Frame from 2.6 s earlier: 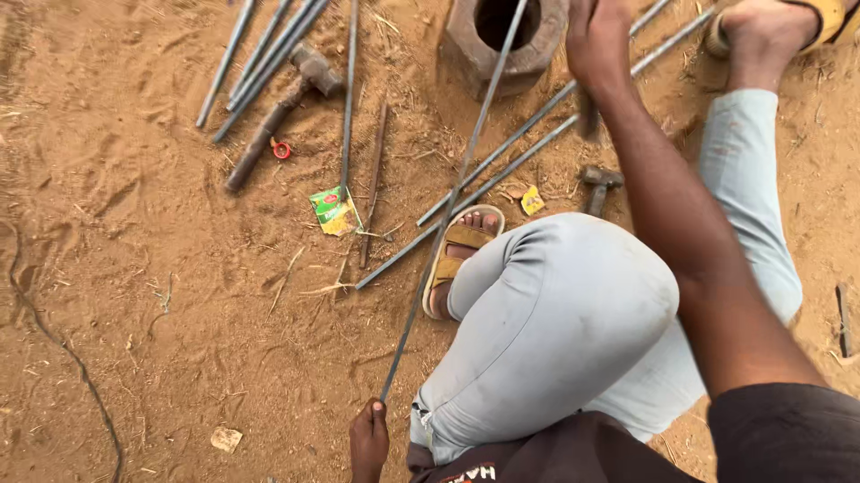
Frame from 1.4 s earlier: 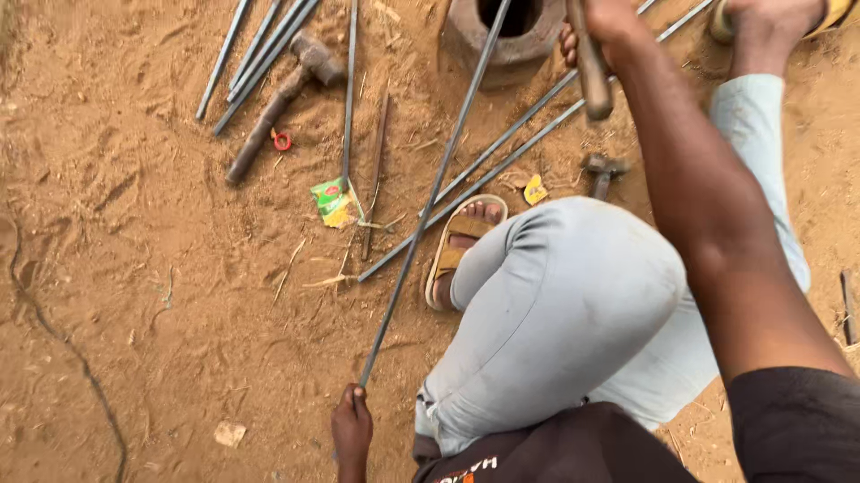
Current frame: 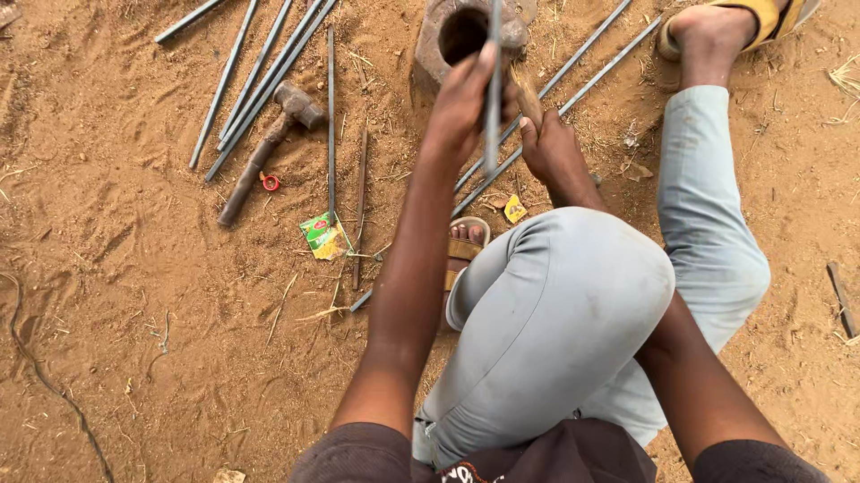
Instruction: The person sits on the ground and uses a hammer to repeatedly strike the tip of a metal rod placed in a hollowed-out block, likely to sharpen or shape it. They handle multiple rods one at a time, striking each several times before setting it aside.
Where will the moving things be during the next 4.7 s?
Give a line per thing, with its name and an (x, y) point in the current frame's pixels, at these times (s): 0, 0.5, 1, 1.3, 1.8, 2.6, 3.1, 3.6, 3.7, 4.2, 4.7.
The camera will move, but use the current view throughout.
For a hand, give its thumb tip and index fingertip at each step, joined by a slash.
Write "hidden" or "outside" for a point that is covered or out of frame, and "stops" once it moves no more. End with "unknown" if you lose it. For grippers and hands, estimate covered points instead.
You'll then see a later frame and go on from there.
long square metal rod: (493, 67) outside outside (509, 6) (455, 108) (458, 112) (471, 80) outside outside (472, 69) (452, 127)
hammer with light wooden handle: (528, 101) (528, 102) (530, 104) (535, 106) (545, 86) (519, 64) (529, 108) (519, 117) (519, 117) (521, 119) (557, 86)
left hand: (488, 53)/(505, 70) outside outside outside/(515, 18) (441, 187)/(451, 201) (445, 174)/(447, 193) (463, 131)/(476, 141) outside outside (465, 130)/(477, 140) (418, 255)/(423, 281)
right hand: (526, 121)/(545, 126) (524, 121)/(544, 122) (524, 124)/(541, 129) (527, 127)/(539, 134) (540, 114)/(535, 113) (515, 73)/(523, 66) (523, 112)/(525, 127) (511, 122)/(521, 132) (511, 123)/(521, 134) (516, 126)/(516, 140) (550, 101)/(544, 109)

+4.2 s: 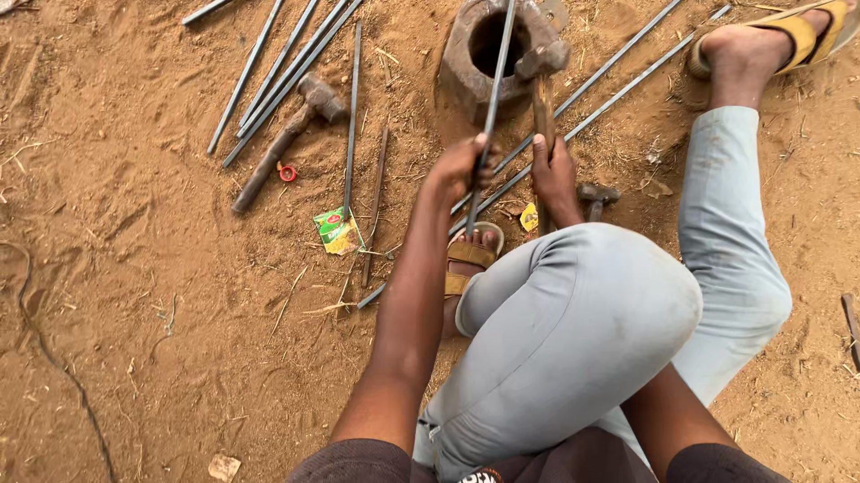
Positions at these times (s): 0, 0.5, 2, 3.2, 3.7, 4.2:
long square metal rod: (500, 74) (473, 130) (548, 64) (606, 6) (493, 60) (449, 163)
hammer with light wooden handle: (544, 127) (589, 98) (560, 118) (549, 128) (545, 127) (594, 72)
left hand: (488, 135)/(499, 145) (429, 256)/(432, 282) (532, 55)/(560, 67) outside (481, 123)/(486, 143) (408, 354)/(410, 376)
right hand: (539, 134)/(537, 148) (581, 113)/(573, 120) (540, 133)/(549, 140) (539, 139)/(547, 148) (540, 139)/(543, 153) (581, 77)/(579, 78)

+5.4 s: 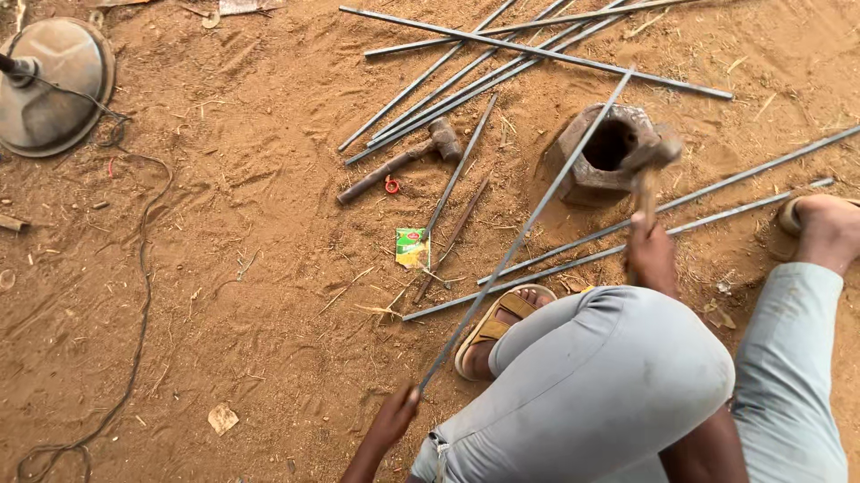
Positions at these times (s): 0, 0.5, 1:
long square metal rod: (525, 228) (607, 141) (683, 126)
hammer with light wooden handle: (645, 208) (635, 222) (630, 230)
left hand: (419, 389)/(422, 393) (576, 202)/(582, 207) (679, 86)/(719, 101)
right hand: (641, 209)/(633, 226) (622, 222)/(630, 238) (620, 236)/(624, 248)

